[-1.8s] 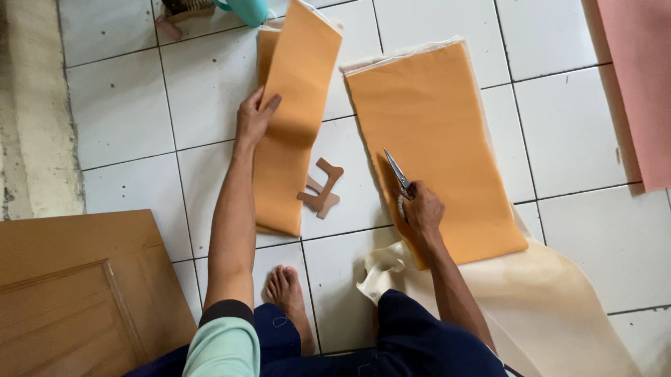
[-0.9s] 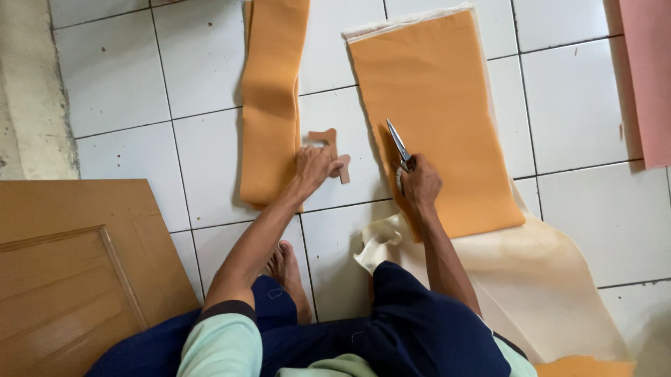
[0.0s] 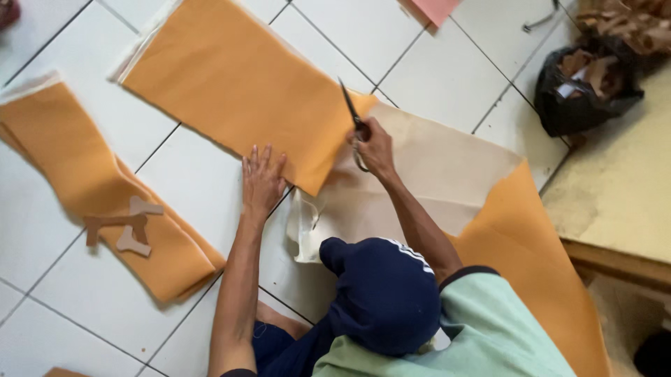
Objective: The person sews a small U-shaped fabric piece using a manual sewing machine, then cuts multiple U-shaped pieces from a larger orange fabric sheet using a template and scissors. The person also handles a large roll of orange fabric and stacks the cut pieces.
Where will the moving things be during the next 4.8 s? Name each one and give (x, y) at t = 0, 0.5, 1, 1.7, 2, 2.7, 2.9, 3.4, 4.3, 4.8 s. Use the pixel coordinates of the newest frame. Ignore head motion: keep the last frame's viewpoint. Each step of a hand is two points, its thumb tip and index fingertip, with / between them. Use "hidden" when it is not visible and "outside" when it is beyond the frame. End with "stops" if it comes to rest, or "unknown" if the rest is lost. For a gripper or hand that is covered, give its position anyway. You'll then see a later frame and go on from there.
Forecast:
metal scissors: (358, 124) (349, 147) (351, 193) (372, 197) (539, 136) (367, 141) (358, 109) (375, 142) (369, 147) (471, 209)
wide folded orange fabric sheet: (241, 89) (213, 48) (207, 66) (180, 38) (177, 17) (234, 32) (253, 59) (266, 57) (233, 43) (233, 68)
large orange fabric sheet with cream backing: (451, 183) (421, 159) (378, 113) (351, 95) (366, 115) (396, 119) (396, 119) (396, 119) (396, 119) (385, 130)
left hand: (280, 177)/(280, 147) (229, 102)/(231, 95) (250, 132)/(253, 126) (217, 112)/(227, 82) (207, 98)/(216, 69) (264, 109)/(272, 82) (303, 143)/(298, 112) (257, 103)/(241, 95) (199, 58)/(201, 73) (335, 185)/(329, 149)
right hand: (352, 137)/(358, 134) (339, 147)/(351, 128) (349, 198)/(358, 175) (375, 198)/(374, 186) (526, 131)/(526, 134) (354, 134)/(363, 135) (338, 99)/(348, 102) (357, 132)/(364, 136) (352, 136)/(359, 140) (454, 200)/(471, 203)

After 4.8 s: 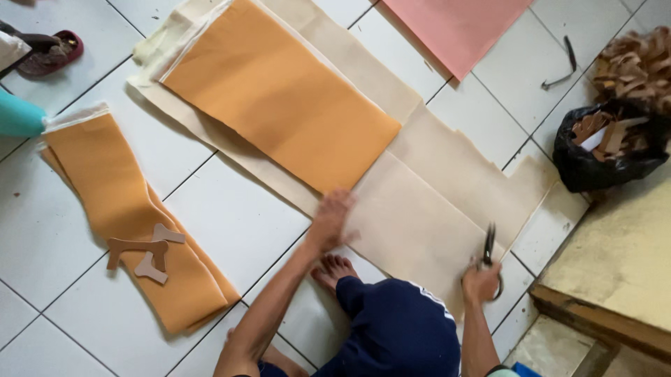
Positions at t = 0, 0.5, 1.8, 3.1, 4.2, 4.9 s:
metal scissors: (488, 258) (494, 43) (289, 150) (652, 227) (275, 216) (208, 154)
folded orange fabric strip: (126, 215) (126, 215) (126, 215) (126, 215) (126, 215) (159, 179)
large orange fabric sheet with cream backing: (404, 173) (426, 160) (266, 119) (567, 158) (562, 180) (562, 180)
brown U-shaped template pieces: (147, 251) (147, 251) (147, 251) hidden (136, 239) (130, 176)
left hand: (351, 224)/(348, 189) (381, 243)/(372, 225) (241, 203)/(252, 183) (281, 210)/(282, 206) (148, 229)/(102, 265) (140, 173)/(140, 170)
right hand: (470, 247)/(487, 251) (473, 77)/(470, 65) (288, 160)/(291, 151) (610, 217)/(644, 226) (283, 225)/(277, 208) (178, 165)/(194, 160)

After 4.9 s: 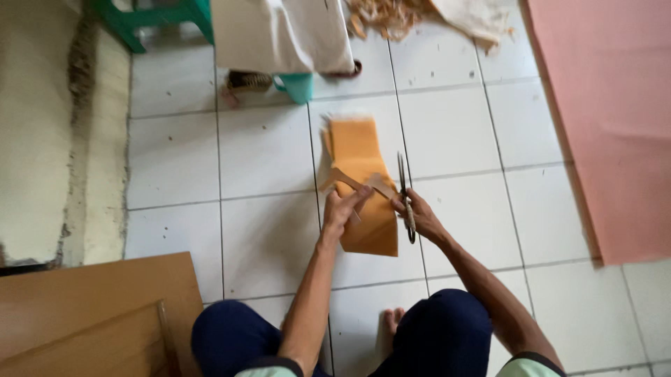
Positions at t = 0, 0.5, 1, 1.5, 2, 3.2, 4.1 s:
metal scissors: (406, 201) (444, 121) hidden hidden outside outside outside
folded orange fabric strip: (365, 194) (358, 214) hidden hidden outside outside outside
brown U-shaped template pieces: (359, 184) (303, 74) hidden hidden outside outside outside
left hand: (368, 188)/(362, 183) (354, 126)/(303, 127) unknown
right hand: (387, 196)/(390, 196) (380, 163)/(406, 119) unknown

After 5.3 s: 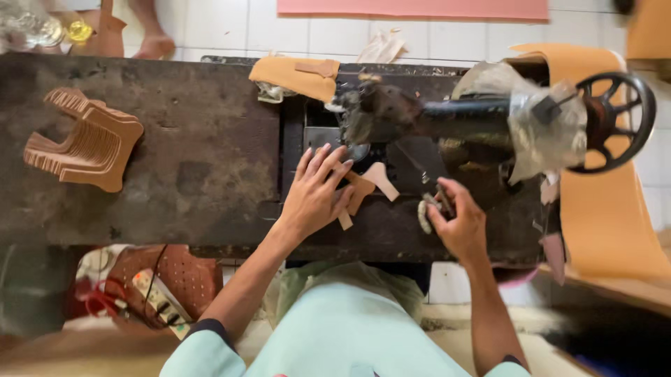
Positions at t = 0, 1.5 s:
metal scissors: (437, 197) (450, 177)
brown U-shaped template pieces: (363, 187) (360, 212)
left hand: (350, 188)/(347, 164) (361, 207)/(355, 192)
right hand: (431, 206)/(444, 181) (445, 185)/(465, 169)

